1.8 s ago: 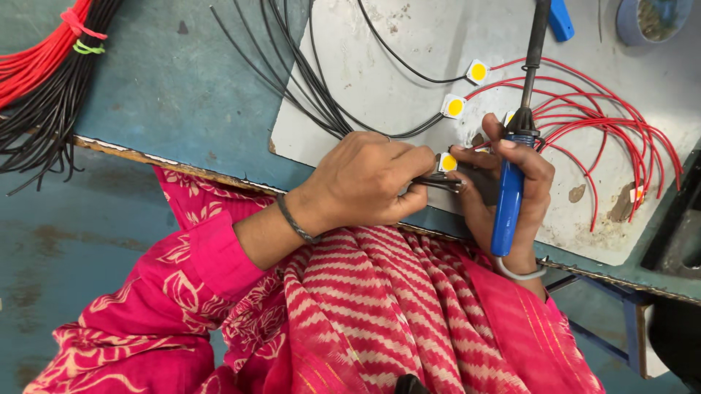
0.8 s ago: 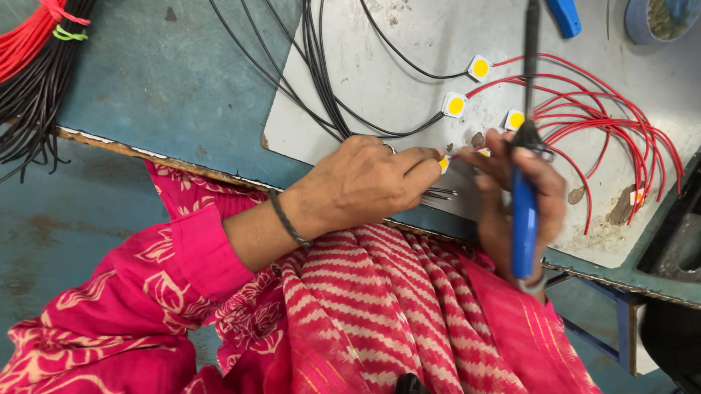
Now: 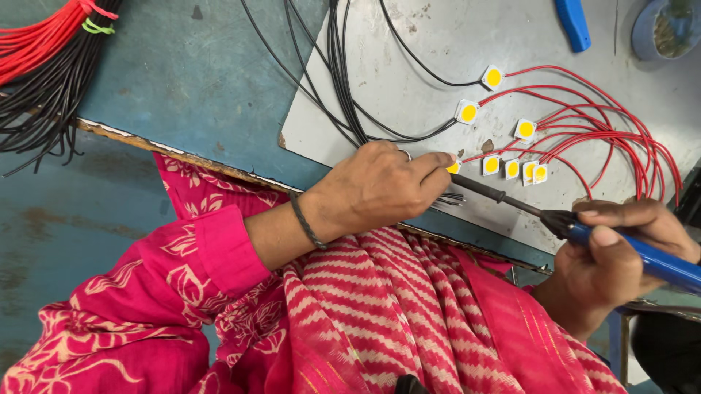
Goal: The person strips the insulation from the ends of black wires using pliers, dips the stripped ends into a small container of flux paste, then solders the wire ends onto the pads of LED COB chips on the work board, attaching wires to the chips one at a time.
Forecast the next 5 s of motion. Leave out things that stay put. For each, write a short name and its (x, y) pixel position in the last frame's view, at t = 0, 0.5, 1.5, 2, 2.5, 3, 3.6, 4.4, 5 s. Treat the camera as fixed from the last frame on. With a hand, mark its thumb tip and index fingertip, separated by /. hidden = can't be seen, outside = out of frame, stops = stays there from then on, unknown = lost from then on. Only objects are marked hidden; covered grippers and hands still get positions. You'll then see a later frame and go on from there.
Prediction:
blue soldering iron: (572, 228) (559, 230) (576, 233) (659, 210) (583, 131) (560, 144) (531, 146) (565, 173) (598, 239)
small bunch of black wires: (354, 126) (354, 127) (355, 129) (350, 121) (322, 110) (315, 113) (349, 130) (353, 133) (354, 134)
yellow LED chip with red lead: (452, 165) (453, 166) (453, 167) (453, 164) (467, 97) (463, 96) (453, 106) stops
yellow LED chip with red lead: (491, 164) (491, 164) (491, 164) (491, 164) (491, 164) (491, 164) (453, 163) (451, 169) (452, 170)
left hand: (427, 182)/(425, 176) (429, 183)/(428, 176) (428, 183)/(427, 177) (427, 183)/(428, 170) (429, 129)/(429, 112) (430, 128)/(434, 110) (427, 204)/(428, 185) (430, 187)/(430, 177) (430, 188)/(422, 185)
right hand: (612, 233)/(599, 225) (592, 234)/(587, 226) (612, 239)/(604, 237) (685, 263)/(685, 229) (528, 160)/(576, 139) (499, 170)/(546, 159) (460, 174)/(516, 165) (514, 193)/(562, 184) (656, 258)/(636, 246)

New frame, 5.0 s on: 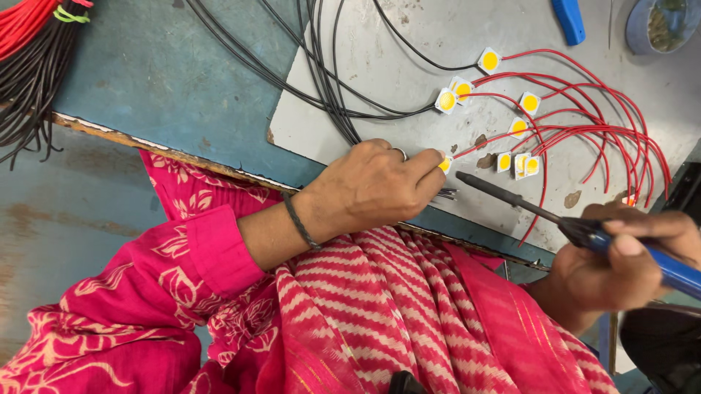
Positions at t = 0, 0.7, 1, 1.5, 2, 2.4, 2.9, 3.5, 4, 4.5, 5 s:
blue soldering iron: (589, 234) (551, 223) (575, 229) (546, 224) (569, 227) (547, 222) (610, 227) (558, 145) (524, 146) (512, 152) (624, 204)
small bunch of black wires: (346, 129) (345, 129) (344, 128) (345, 126) (345, 127) (342, 125) (340, 126) (322, 115) (346, 119) (348, 122) (351, 126)
yellow LED chip with red lead: (445, 165) (445, 163) (445, 164) (444, 163) (444, 163) (445, 163) (445, 164) (454, 128) stops
yellow LED chip with red lead: (504, 162) (504, 162) (504, 162) (504, 162) (504, 162) (504, 162) (504, 162) (492, 158) (455, 165) (449, 171) (452, 170)
left hand: (423, 183)/(414, 180) (417, 189)/(414, 179) (417, 189)/(418, 176) (418, 187)/(415, 177) (417, 188)/(418, 177) (418, 188)/(417, 178) (415, 187)/(418, 177) (438, 153)/(440, 136) (428, 189)/(433, 168) (422, 192)/(428, 174) (417, 188)/(433, 169)
right hand: (646, 253)/(627, 241) (585, 224)/(581, 218) (615, 227)/(610, 220) (573, 219)/(578, 213) (607, 229)/(604, 224) (571, 219)/(575, 209) (661, 234)/(649, 220) (489, 165)/(534, 152) (461, 171)/(509, 155) (451, 173)/(496, 163) (624, 241)/(654, 210)

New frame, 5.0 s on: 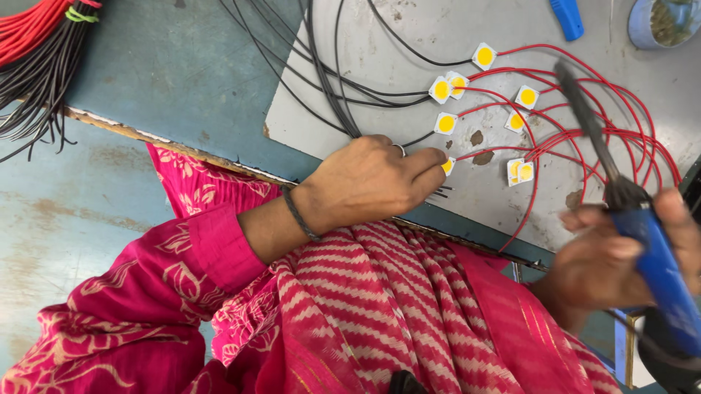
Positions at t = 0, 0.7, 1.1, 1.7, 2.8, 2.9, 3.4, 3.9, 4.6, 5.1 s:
blue soldering iron: (628, 204) (556, 226) (545, 229) (549, 225) (547, 223) (547, 223) (564, 232) (567, 233) (573, 133) (551, 132)
small bunch of black wires: (348, 123) (351, 124) (350, 124) (349, 122) (350, 122) (350, 123) (349, 123) (350, 123) (314, 111) (330, 117)
yellow LED chip with red lead: (447, 166) (447, 165) (448, 165) (448, 164) (447, 164) (447, 164) (447, 165) (448, 166) (449, 87) (435, 100)
yellow LED chip with red lead: (516, 121) (516, 121) (516, 121) (516, 121) (516, 121) (516, 121) (516, 121) (516, 121) (516, 121) (477, 146)
left hand: (414, 184)/(429, 165) (417, 184)/(425, 169) (420, 187)/(423, 174) (419, 187)/(422, 174) (419, 186)/(423, 174) (419, 186)/(424, 173) (418, 185)/(424, 173) (417, 185)/(422, 173) (430, 125)/(429, 101) (437, 163)/(455, 145)
right hand: (627, 241)/(659, 210) (588, 223)/(588, 213) (558, 222)/(569, 216) (573, 229)/(580, 217) (572, 226)/(575, 211) (570, 227)/(573, 214) (589, 227)/(595, 222) (598, 230)/(601, 220) (520, 162)/(554, 143) (485, 160)/(531, 146)

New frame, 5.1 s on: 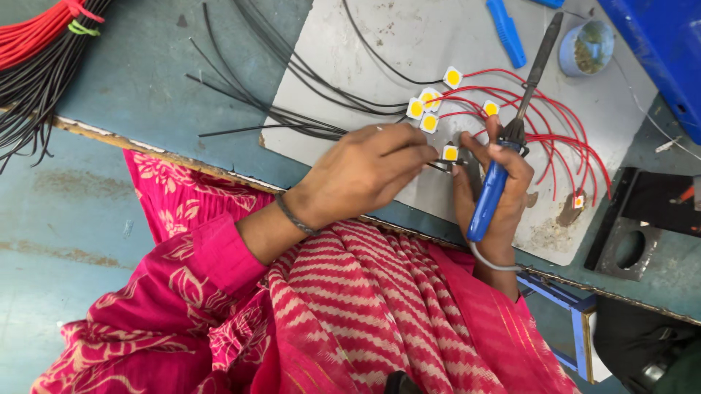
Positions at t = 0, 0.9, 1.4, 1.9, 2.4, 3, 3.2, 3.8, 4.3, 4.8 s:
blue soldering iron: (508, 142) (482, 152) (587, 194) (539, 237) (512, 225) (513, 226) (508, 224) (564, 223) (535, 143) (501, 160)
small bunch of black wires: (320, 129) (330, 133) (330, 131) (332, 131) (332, 132) (332, 131) (332, 130) (332, 131) (323, 125) (337, 131)
yellow LED chip with red lead: (450, 153) (430, 168) (432, 167) (432, 167) (431, 167) (430, 167) (430, 167) (430, 168) (445, 145) (441, 148)
yellow LED chip with red lead: hidden hidden hidden hidden hidden hidden hidden hidden (486, 164) (448, 173)
yellow LED chip with red lead: hidden hidden hidden hidden hidden hidden hidden hidden (496, 174) (459, 184)
left hand: (418, 169)/(433, 152) (407, 191)/(410, 171) (410, 186)/(413, 165) (409, 185)/(409, 168) (408, 185)/(411, 168) (410, 184)/(411, 170) (409, 185)/(411, 170) (412, 186)/(410, 171) (423, 158)/(420, 141) (416, 184)/(435, 166)
right hand: (455, 170)/(494, 154) (426, 179)/(467, 164) (577, 227)/(604, 197) (575, 236)/(573, 231) (533, 223)/(535, 218) (532, 224)/(537, 219) (523, 221)/(530, 216) (594, 229)/(604, 215) (476, 172)/(520, 149) (448, 189)/(487, 167)

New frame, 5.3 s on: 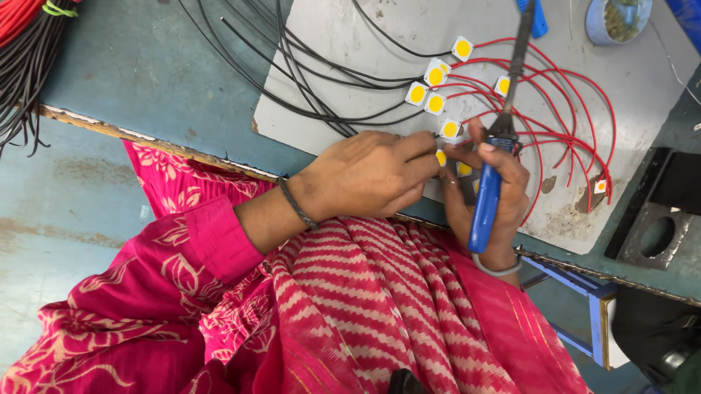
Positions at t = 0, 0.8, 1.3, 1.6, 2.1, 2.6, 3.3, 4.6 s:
blue soldering iron: (499, 137) (597, 147) (677, 106) (669, 102) (662, 89) (676, 176) (590, 217) (541, 229)
right hand: (443, 169)/(488, 151) (567, 171)/(607, 152) outside/(692, 110) outside/(679, 98) (692, 91)/(674, 86) outside/(677, 178) (626, 219)/(604, 217) (560, 229)/(562, 213)

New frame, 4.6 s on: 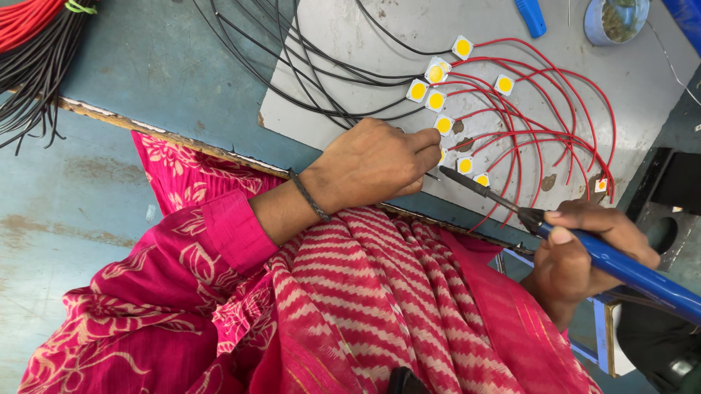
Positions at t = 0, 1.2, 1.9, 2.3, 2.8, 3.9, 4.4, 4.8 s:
blue soldering iron: (540, 224) (538, 223) (528, 214) (553, 221) (524, 145) (498, 131) (593, 186) (542, 208)
small bunch of black wires: (340, 120) (339, 119) (338, 119) (337, 119) (326, 114) (338, 120) (344, 123) (343, 123)
yellow LED chip with red lead: (440, 156) (440, 156) (440, 154) (440, 155) (457, 114) (451, 113) stops
yellow LED chip with red lead: (464, 165) (464, 165) (464, 165) (464, 165) (464, 165) (444, 156) stops
left hand: (418, 172)/(416, 158) (418, 172)/(418, 157) (418, 174)/(419, 158) (417, 175)/(419, 157) (431, 153)/(442, 128) (423, 172)/(425, 158) (417, 167)/(423, 157) (418, 169)/(426, 156)
right hand: (559, 225)/(561, 209) (566, 225)/(566, 211) (555, 218)/(550, 210) (592, 226)/(588, 219) (477, 176)/(511, 157) (445, 164)/(484, 143) (642, 226)/(634, 185) (585, 210)/(574, 208)

